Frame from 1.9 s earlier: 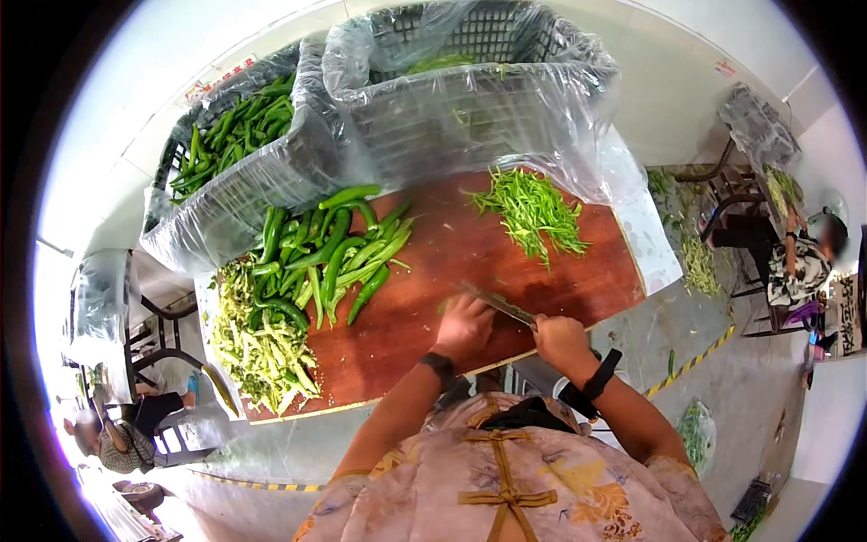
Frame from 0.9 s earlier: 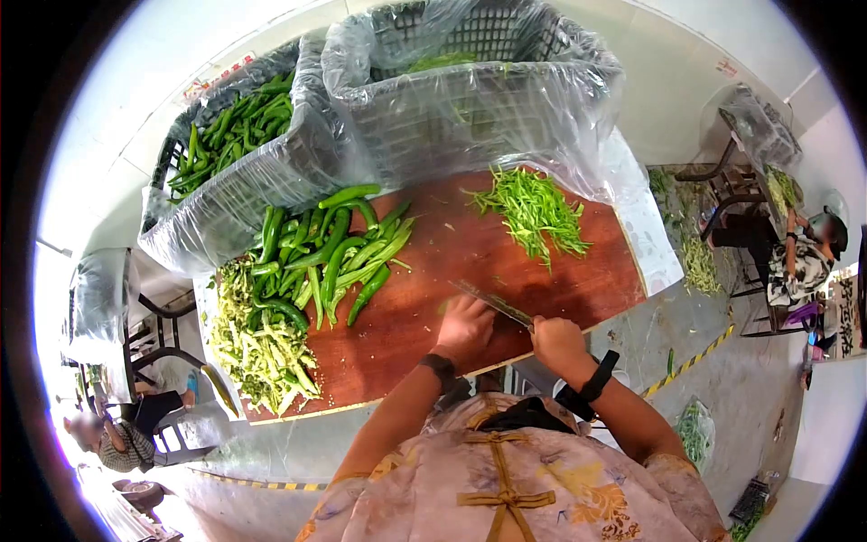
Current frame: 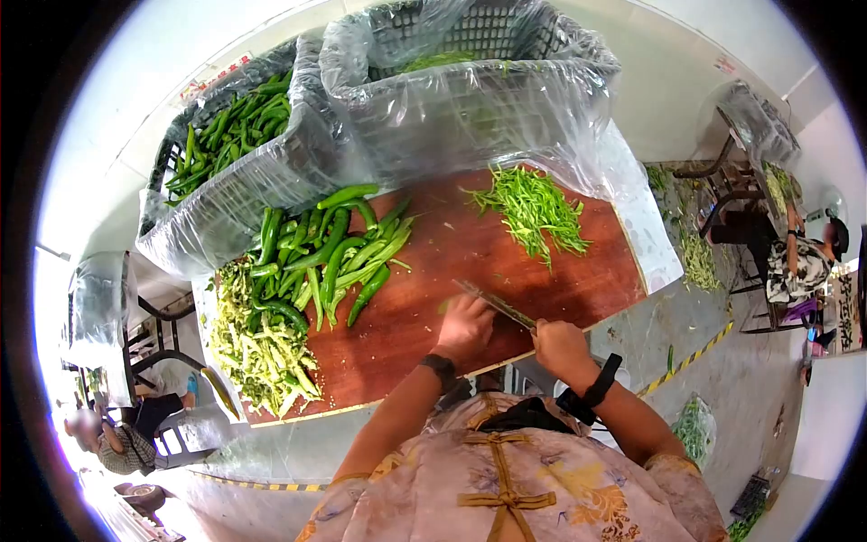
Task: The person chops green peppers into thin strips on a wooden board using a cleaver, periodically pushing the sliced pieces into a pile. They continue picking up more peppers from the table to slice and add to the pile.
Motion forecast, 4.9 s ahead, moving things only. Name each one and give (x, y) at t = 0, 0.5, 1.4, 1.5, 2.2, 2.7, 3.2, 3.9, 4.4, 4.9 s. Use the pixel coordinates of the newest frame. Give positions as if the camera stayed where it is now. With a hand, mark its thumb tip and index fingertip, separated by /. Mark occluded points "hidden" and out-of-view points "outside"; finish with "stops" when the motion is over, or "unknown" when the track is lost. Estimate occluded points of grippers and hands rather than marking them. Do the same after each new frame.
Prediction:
steel cleaver: (497, 305) (478, 280) (469, 277) (474, 274) (465, 285) (497, 311) (489, 304) (484, 298) (493, 307) (470, 292)
right hand: (535, 332)/(544, 331) (515, 308)/(523, 308) (506, 305)/(515, 306) (508, 299)/(518, 300) (504, 309)/(513, 309) (529, 337)/(536, 336) (521, 331)/(531, 331) (519, 322)/(526, 322) (527, 333)/(536, 333) (509, 317)/(517, 318)

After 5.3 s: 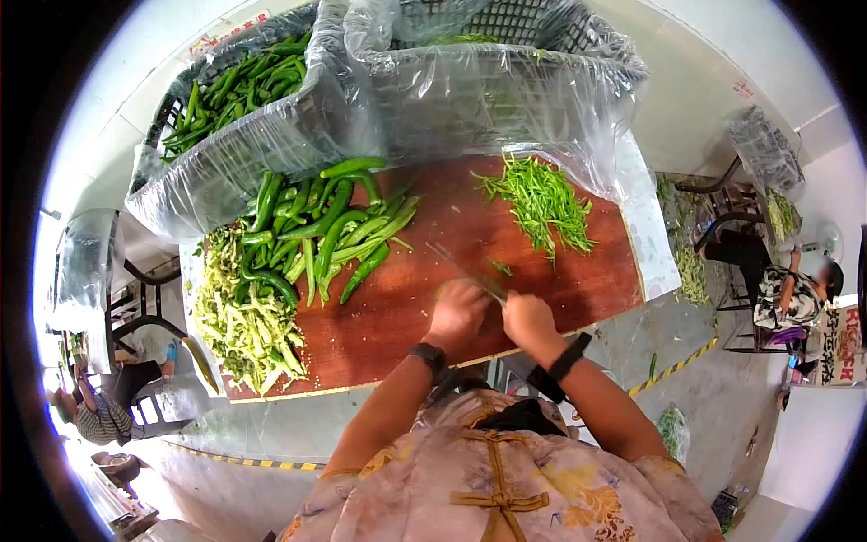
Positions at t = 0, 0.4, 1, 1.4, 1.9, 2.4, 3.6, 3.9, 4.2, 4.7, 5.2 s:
steel cleaver: (467, 272) (492, 296) (473, 281) (482, 286) (467, 276) (489, 297) (496, 298) (498, 299) (479, 286) (475, 283) (489, 296)
right hand: (504, 303)/(512, 304) (523, 325)/(532, 325) (509, 313)/(515, 316) (512, 315)/(520, 316) (507, 306)/(512, 306) (527, 327)/(535, 329) (529, 328)/(537, 329) (531, 330)/(539, 333) (512, 313)/(520, 315) (513, 314)/(520, 316) (525, 326)/(533, 327)

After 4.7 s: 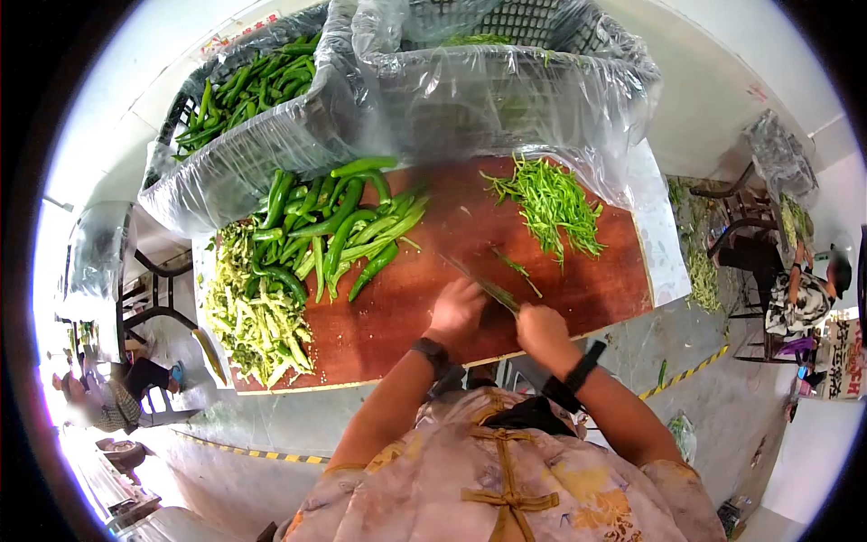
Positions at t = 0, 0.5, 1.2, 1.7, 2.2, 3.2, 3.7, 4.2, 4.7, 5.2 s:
steel cleaver: (482, 285) (495, 298) (466, 248) (492, 296) (464, 267) (500, 298) (493, 300) (473, 286) (485, 281) (478, 290)
right hand: (519, 317)/(527, 318) (530, 329)/(539, 330) (498, 278)/(507, 281) (528, 328)/(537, 331) (500, 300)/(507, 300) (533, 333)/(541, 333) (529, 334)/(538, 336) (513, 317)/(521, 319) (516, 308)/(525, 311) (516, 324)/(524, 329)

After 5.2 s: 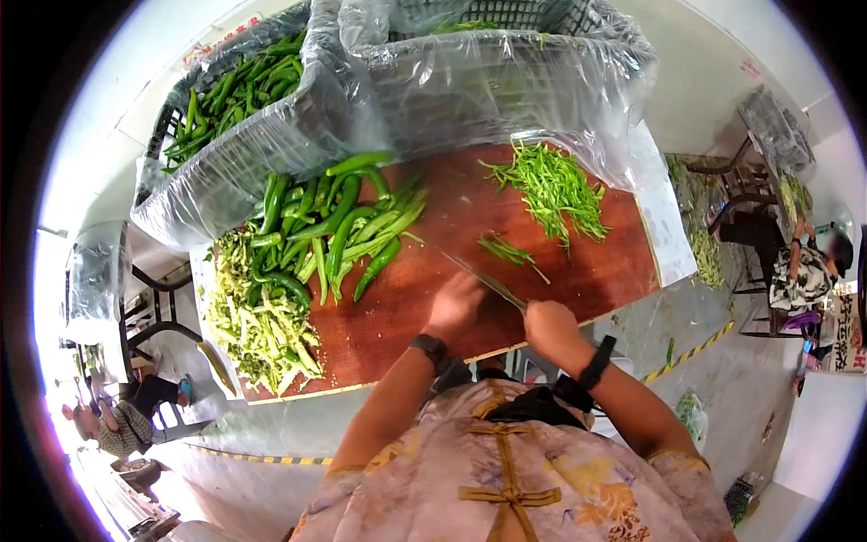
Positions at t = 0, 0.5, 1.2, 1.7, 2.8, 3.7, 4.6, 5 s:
steel cleaver: (485, 280) (485, 275) (469, 250) (483, 284) (479, 281) (479, 281) (474, 274) (458, 265)
left hand: (475, 296)/(485, 286) (474, 298)/(485, 285) (475, 295)/(486, 282) (471, 293)/(472, 290) (469, 297)/(473, 290) (468, 294)/(473, 286) (475, 298)/(475, 297) (475, 299)/(470, 300)
right hand: (526, 313)/(534, 317) (524, 305)/(534, 308) (504, 284)/(515, 286) (523, 316)/(531, 316) (517, 317)/(526, 319) (519, 315)/(530, 316) (510, 309)/(522, 311) (500, 304)/(507, 308)

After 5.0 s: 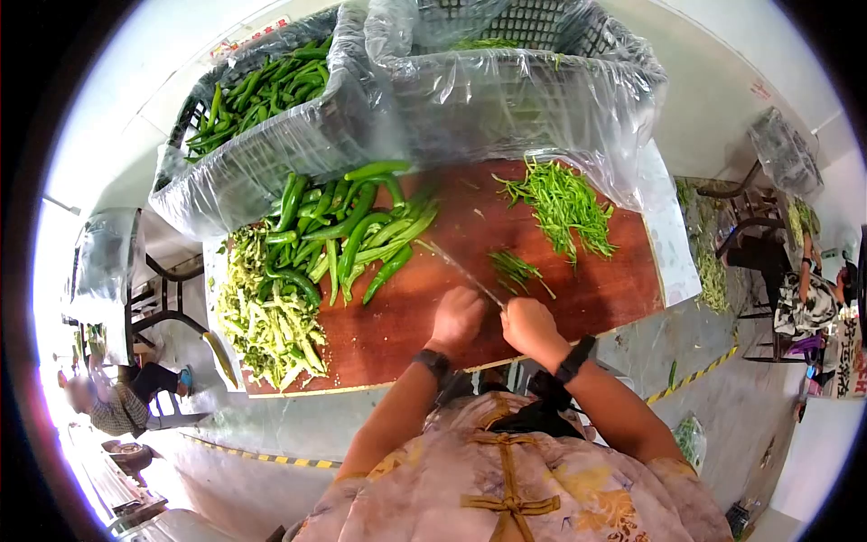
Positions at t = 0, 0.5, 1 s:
steel cleaver: (467, 275) (482, 285) (474, 259)
right hand: (506, 315)/(513, 319) (512, 327)/(526, 331) (503, 303)/(512, 306)

